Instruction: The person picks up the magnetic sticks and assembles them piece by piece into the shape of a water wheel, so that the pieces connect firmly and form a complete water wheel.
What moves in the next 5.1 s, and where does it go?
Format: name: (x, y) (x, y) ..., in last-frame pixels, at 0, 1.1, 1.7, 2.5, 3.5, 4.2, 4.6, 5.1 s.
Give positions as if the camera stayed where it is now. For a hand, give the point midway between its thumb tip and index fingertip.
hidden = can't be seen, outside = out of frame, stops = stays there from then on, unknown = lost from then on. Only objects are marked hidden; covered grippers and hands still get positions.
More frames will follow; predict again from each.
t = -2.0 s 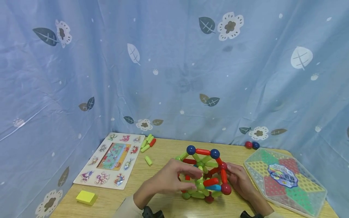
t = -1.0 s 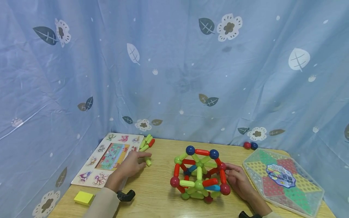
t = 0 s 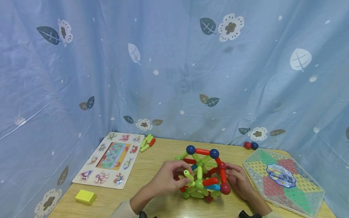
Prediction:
dark red magnetic ball: (247, 145) (247, 145) (247, 145) (247, 145) (246, 144) (231, 137) (193, 162) (183, 170)
left hand: (192, 178) (173, 159) (187, 172) stops
right hand: (225, 169) (223, 170) (212, 175) (223, 167) (248, 145) (233, 138) (195, 161) (183, 172)

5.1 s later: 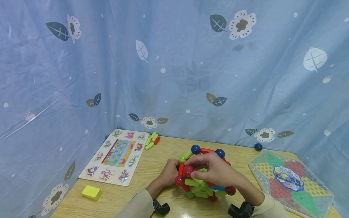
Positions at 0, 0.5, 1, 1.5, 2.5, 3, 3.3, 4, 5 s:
dark blue magnetic ball: (258, 147) (258, 147) (258, 147) (258, 147) (259, 146) (244, 159) (232, 177) (229, 181) (229, 181)
left hand: (190, 173) (190, 173) (191, 172) (191, 172) (191, 172) (191, 172) (191, 172) (191, 172) (155, 152)
right hand: (189, 172) (191, 171) (236, 161) (271, 151) (259, 145) (248, 157) (236, 172) (236, 173) unknown

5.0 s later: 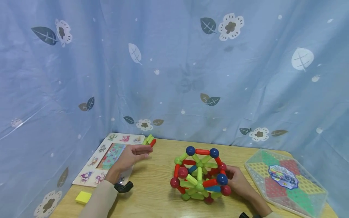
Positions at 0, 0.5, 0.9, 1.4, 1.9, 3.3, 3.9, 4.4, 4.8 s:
dark red magnetic ball: (183, 173) (183, 173) (183, 173) (183, 173) (183, 173) (193, 176) (193, 176) (187, 173) (187, 173)
lime green magnetic stick: (145, 148) (145, 149) (146, 152) (159, 161) (176, 174) (185, 181) (185, 182) (180, 180) (180, 178)
left hand: (151, 153) (149, 150) (147, 154) (160, 157) (180, 173) (192, 178) (192, 178) (183, 184) (181, 184)

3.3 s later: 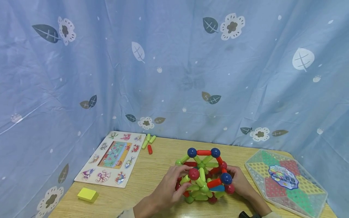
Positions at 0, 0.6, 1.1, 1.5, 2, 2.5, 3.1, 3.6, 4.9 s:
red magnetic stick: (150, 149) (150, 149) (150, 149) (150, 149) (150, 149) (150, 149) (151, 152) (177, 151) (189, 161)
left hand: (192, 177) (192, 177) (183, 182) (181, 182) (162, 166) (150, 149) (155, 154) (177, 150) (180, 153)
right hand: (218, 175) (218, 175) (214, 178) (209, 175) stops

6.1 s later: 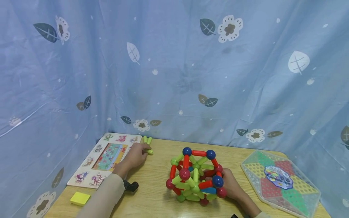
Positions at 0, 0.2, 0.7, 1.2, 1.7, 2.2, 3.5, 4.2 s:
dark blue magnetic ball: (218, 182) (218, 182) (218, 182) (218, 182) (218, 182) (213, 177) (210, 177) (210, 177)
lime green magnetic stick: (149, 151) (155, 156) (166, 150) (201, 158) (199, 173) (200, 175) (196, 176) (196, 176)
left hand: (149, 152) (156, 157) (167, 149) (203, 160) (203, 175) (202, 177) (157, 150) (148, 143)
right hand: (206, 177) (206, 177) (206, 178) (206, 178) (224, 168) (212, 180) (223, 169) (215, 177)

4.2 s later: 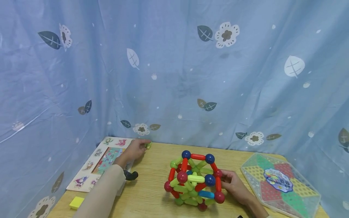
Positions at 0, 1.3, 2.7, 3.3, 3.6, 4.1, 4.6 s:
lime green magnetic stick: (145, 145) (192, 152) (210, 168) stops
left hand: (148, 146) (192, 149) (208, 154) (156, 150) (150, 149) (154, 151) (185, 161)

